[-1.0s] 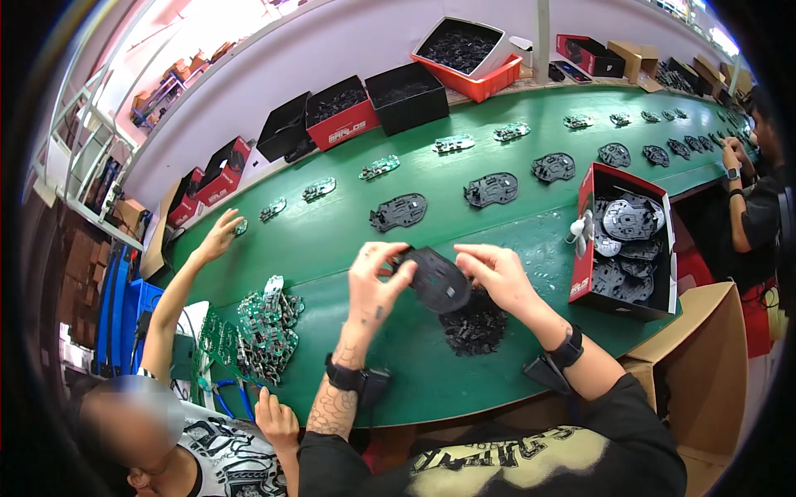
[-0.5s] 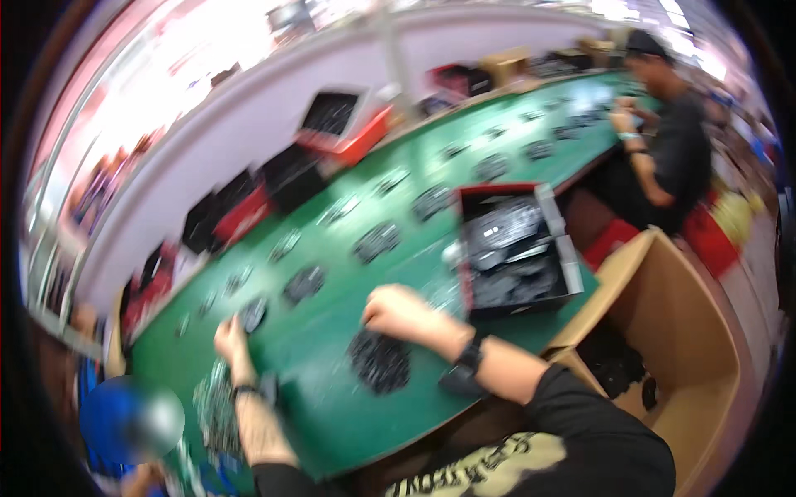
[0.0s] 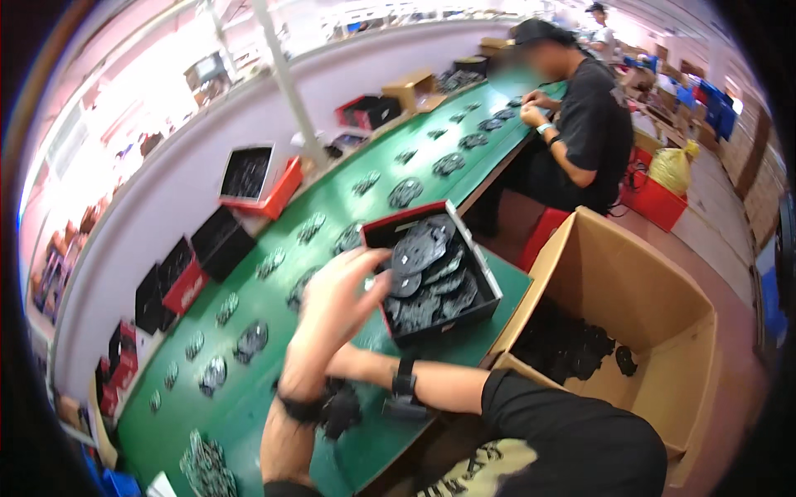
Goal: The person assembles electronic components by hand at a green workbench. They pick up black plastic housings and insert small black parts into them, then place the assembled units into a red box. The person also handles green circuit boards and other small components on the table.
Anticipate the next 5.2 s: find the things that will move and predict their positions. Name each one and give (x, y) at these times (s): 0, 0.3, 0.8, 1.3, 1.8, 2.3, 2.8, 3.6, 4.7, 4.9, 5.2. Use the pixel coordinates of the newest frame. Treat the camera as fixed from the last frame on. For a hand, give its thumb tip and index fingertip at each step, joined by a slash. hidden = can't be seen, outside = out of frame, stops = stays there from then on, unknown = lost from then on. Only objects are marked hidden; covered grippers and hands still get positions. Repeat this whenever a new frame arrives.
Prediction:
black plastic mouse housing: (419, 248) (416, 236) (411, 240) (273, 383) (276, 386) (277, 387) (256, 386) (273, 386) (197, 380) (192, 395) (194, 390)
left hand: (367, 283)/(364, 257) (421, 286)/(413, 249) (389, 244)/(378, 236) (264, 383)/(261, 377) (268, 387)/(265, 379) (270, 388)/(264, 379) (247, 386)/(246, 382) (279, 394)/(250, 373) (194, 385)/(185, 385) (189, 398)/(183, 402) (179, 390)/(166, 397)
right hand: (298, 362)/(291, 357) (295, 365)/(291, 361) (296, 355)/(293, 353) (298, 380)/(292, 376) (302, 387)/(298, 384) (299, 389)/(297, 383) (308, 420)/(309, 412) (289, 368)/(287, 364) (292, 382)/(288, 374) (306, 389)/(303, 383) (304, 390)/(302, 386)

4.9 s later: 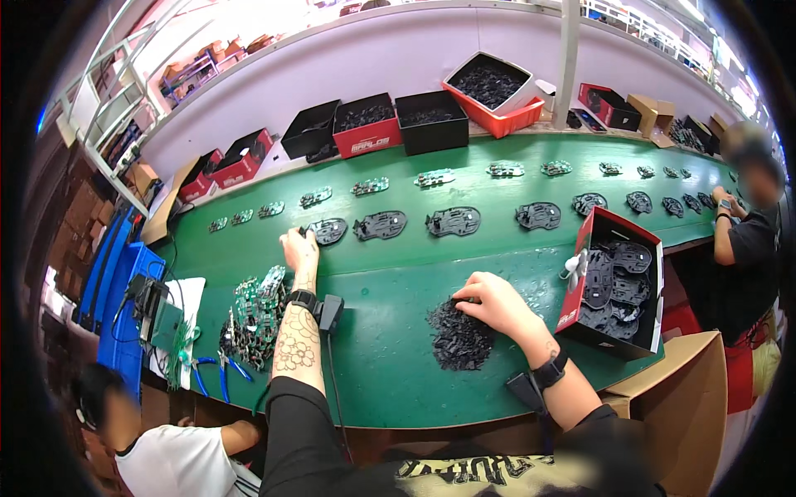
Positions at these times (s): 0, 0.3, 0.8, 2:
black plastic mouse housing: (597, 278) (597, 278) (604, 282) (403, 266)
left hand: (311, 231)/(299, 230) (309, 218)/(289, 215) (595, 266)/(598, 250) (408, 261)/(400, 247)
right hand: (460, 307)/(460, 299) (456, 306)/(457, 301) (451, 293)/(451, 286) (468, 278)/(463, 272)

